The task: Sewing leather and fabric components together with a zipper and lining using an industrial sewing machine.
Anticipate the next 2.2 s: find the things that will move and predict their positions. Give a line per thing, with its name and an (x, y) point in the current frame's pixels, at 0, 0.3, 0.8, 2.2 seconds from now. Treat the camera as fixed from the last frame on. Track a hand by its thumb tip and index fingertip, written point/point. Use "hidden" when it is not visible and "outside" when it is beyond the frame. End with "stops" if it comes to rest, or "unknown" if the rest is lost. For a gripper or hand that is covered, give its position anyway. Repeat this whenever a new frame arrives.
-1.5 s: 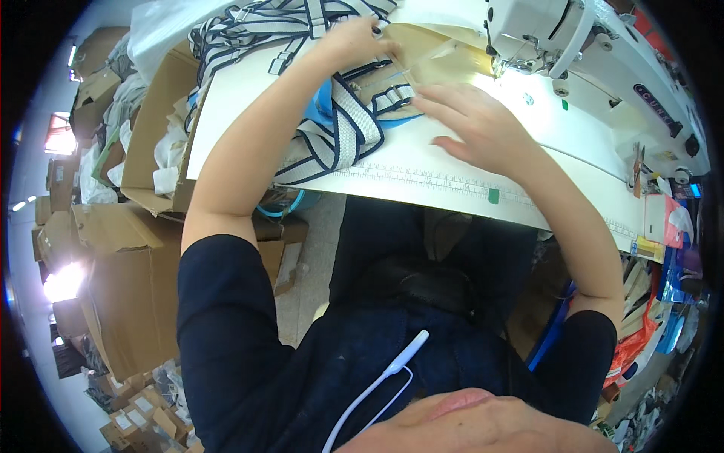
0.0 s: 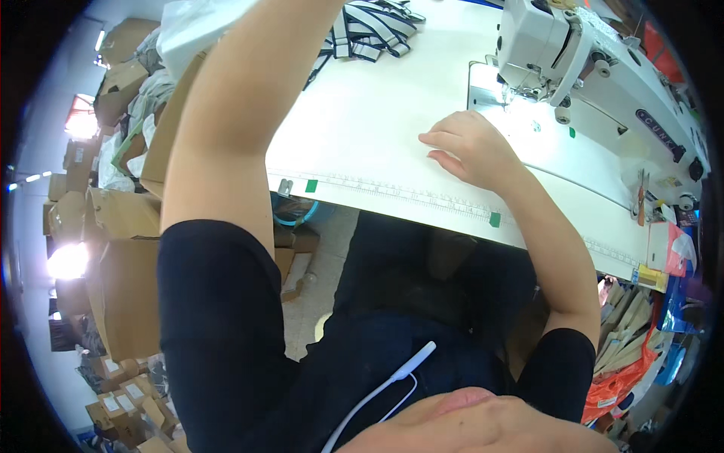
navy and white striped strap: hidden hidden (290, 61) (431, 113)
left hand: outside (277, 56)/(279, 43) (301, 57)/(293, 49) (373, 105)/(378, 102)
right hand: (420, 157)/(411, 142) (416, 156)/(409, 144) (420, 152)/(412, 143) (496, 125)/(486, 110)

